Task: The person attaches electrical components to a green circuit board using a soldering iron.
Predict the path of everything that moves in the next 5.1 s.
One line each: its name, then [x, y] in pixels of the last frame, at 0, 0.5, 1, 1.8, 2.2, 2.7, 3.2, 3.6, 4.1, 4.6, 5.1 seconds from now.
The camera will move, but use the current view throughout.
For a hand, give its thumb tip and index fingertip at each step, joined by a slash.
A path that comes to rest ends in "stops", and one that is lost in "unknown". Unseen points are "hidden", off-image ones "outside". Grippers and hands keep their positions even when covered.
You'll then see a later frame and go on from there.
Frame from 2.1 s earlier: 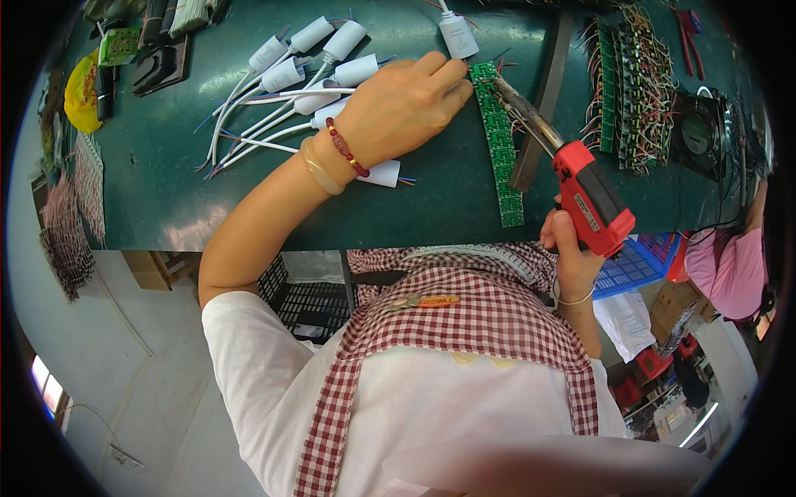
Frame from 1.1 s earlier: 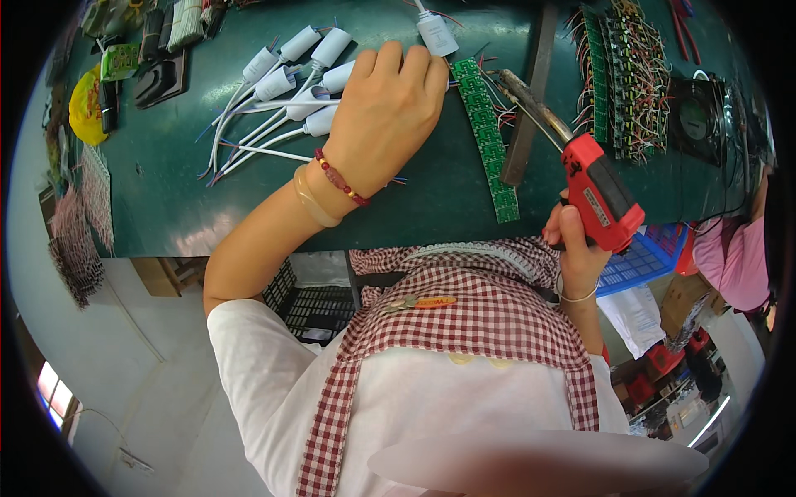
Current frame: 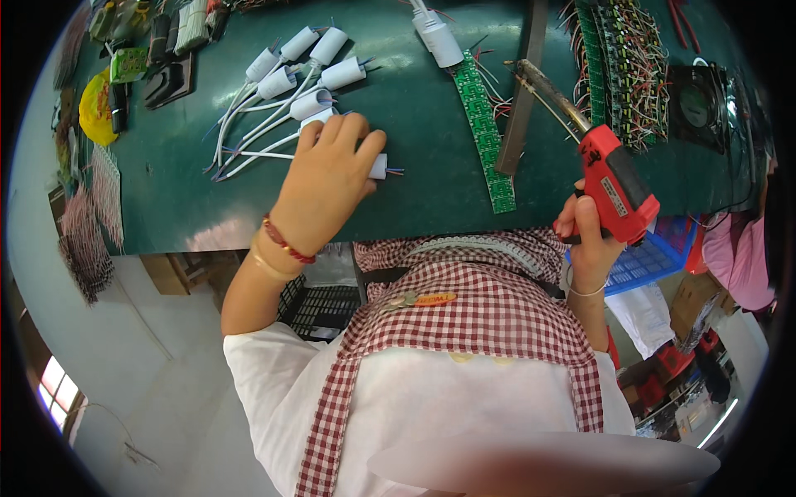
red soldering gun: [605, 176] [607, 175] [585, 181] [583, 184] [577, 187] [593, 189] [592, 188] [592, 186] [599, 186] [603, 188] [613, 192]
white lamp socket with cable: [374, 165] [419, 90] [429, 95] [434, 92] [434, 92] [439, 91] [439, 92] [439, 90] [440, 89] [450, 79] [460, 68]
left hand: [369, 170]/[387, 139] [424, 107]/[449, 89] [426, 112]/[457, 95] [430, 114]/[451, 91] [430, 112]/[455, 91] [431, 114]/[457, 90] [431, 114]/[455, 91] [429, 113]/[456, 90] [429, 111]/[455, 90] [434, 89]/[460, 77] [440, 73]/[484, 60]

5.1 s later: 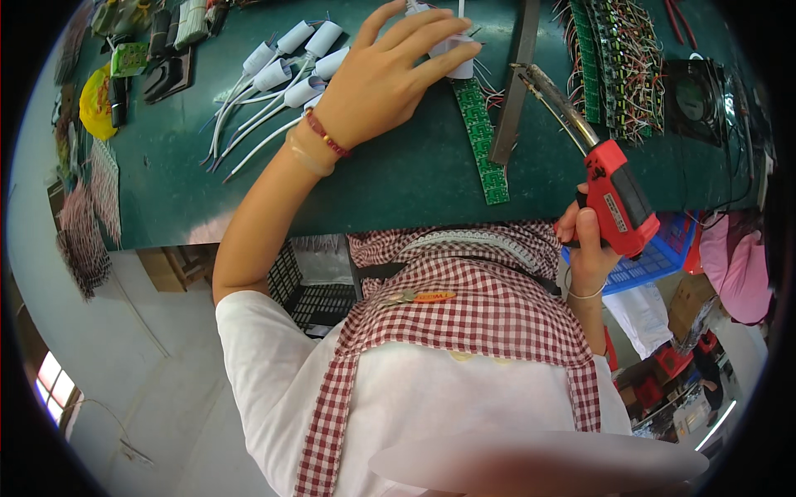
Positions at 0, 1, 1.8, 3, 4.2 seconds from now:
red soldering gun: [612, 186] [602, 196] [578, 190] [579, 194] [584, 198]
white lamp socket with cable: [313, 104] [424, 105] [427, 100] [429, 98] [434, 97]
left hand: [437, 65]/[481, 51] [426, 122]/[450, 101] stops
right hand: [583, 208]/[582, 182] [574, 220]/[574, 192] [551, 217]/[554, 192] [552, 223]/[554, 201] [550, 225]/[551, 203]

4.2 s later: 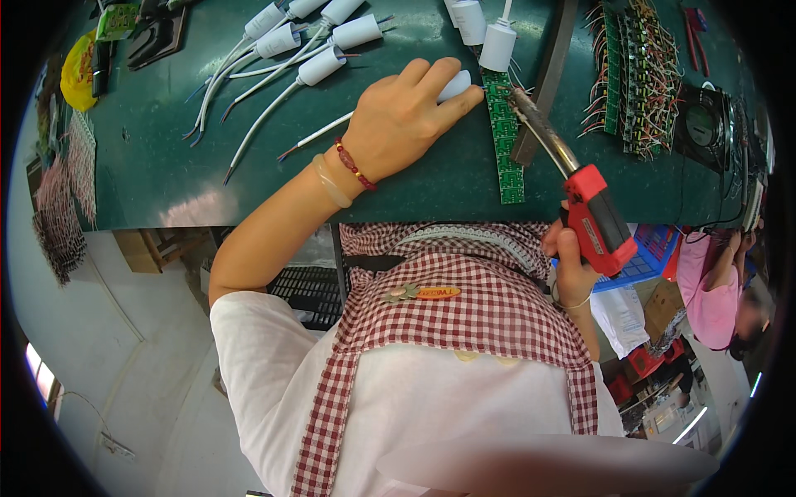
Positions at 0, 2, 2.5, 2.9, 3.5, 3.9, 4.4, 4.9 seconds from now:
red soldering gun: [592, 207] [596, 206] [614, 209] [629, 218] [642, 219] [640, 219] [625, 224] [592, 223]
white lamp socket with cable: [454, 86] [455, 86] [459, 84] [503, 73] [514, 82] stops
white lamp socket with cable: [321, 66] [321, 66] [321, 66] [321, 66] [321, 66] [330, 63] [450, 101] [450, 105]
left hand: [443, 107]/[476, 92] [445, 105]/[475, 91] [408, 89]/[424, 69] [530, 25]/[546, 9] [528, 57]/[525, 45] [335, 66]/[320, 57] [444, 107]/[469, 70] [446, 118]/[470, 103]
right hand: [557, 230]/[559, 208] [561, 229]/[566, 200] [582, 226]/[584, 197] [596, 232]/[598, 203] [608, 230]/[609, 202] [609, 232]/[609, 202] [591, 242]/[592, 209] [556, 244]/[562, 212]

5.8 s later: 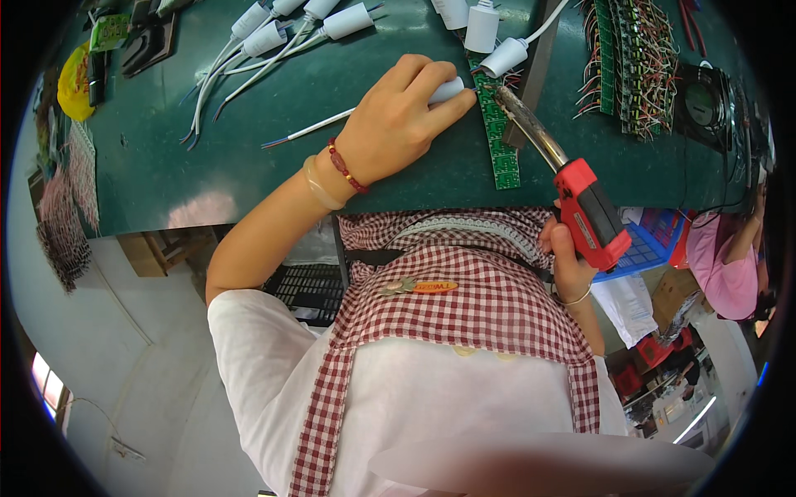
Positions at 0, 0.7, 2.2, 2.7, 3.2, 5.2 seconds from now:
red soldering gun: [583, 203] [585, 200] [589, 208] [589, 207] [602, 209] [613, 209]
right hand: [550, 228]/[554, 199] [554, 225]/[557, 205] [554, 233]/[560, 207] [555, 231]/[560, 213] [564, 232]/[572, 202] [576, 229]/[581, 198]

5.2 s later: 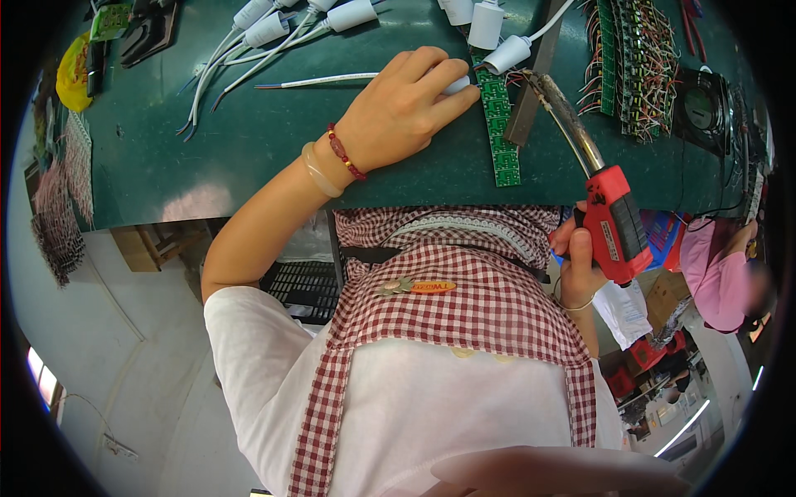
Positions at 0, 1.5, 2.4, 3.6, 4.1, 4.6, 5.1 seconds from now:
red soldering gun: [612, 210] [624, 213] [629, 217] [572, 221] stops
white lamp socket with cable: [454, 86] [456, 60] stops
white lamp socket with cable: [351, 15] [351, 15] [405, 117] [450, 109] [450, 105] stops
left hand: [436, 103]/[472, 88] [395, 43]/[422, 18] [393, 120]/[419, 93] [443, 121]/[480, 106] [448, 118]/[482, 104] stops
right hand: [576, 230]/[580, 198] [590, 230]/[593, 201] [593, 232]/[597, 203] [543, 244]/[546, 219] [545, 243]/[549, 221] [545, 241]/[543, 233] [544, 246]/[548, 223]

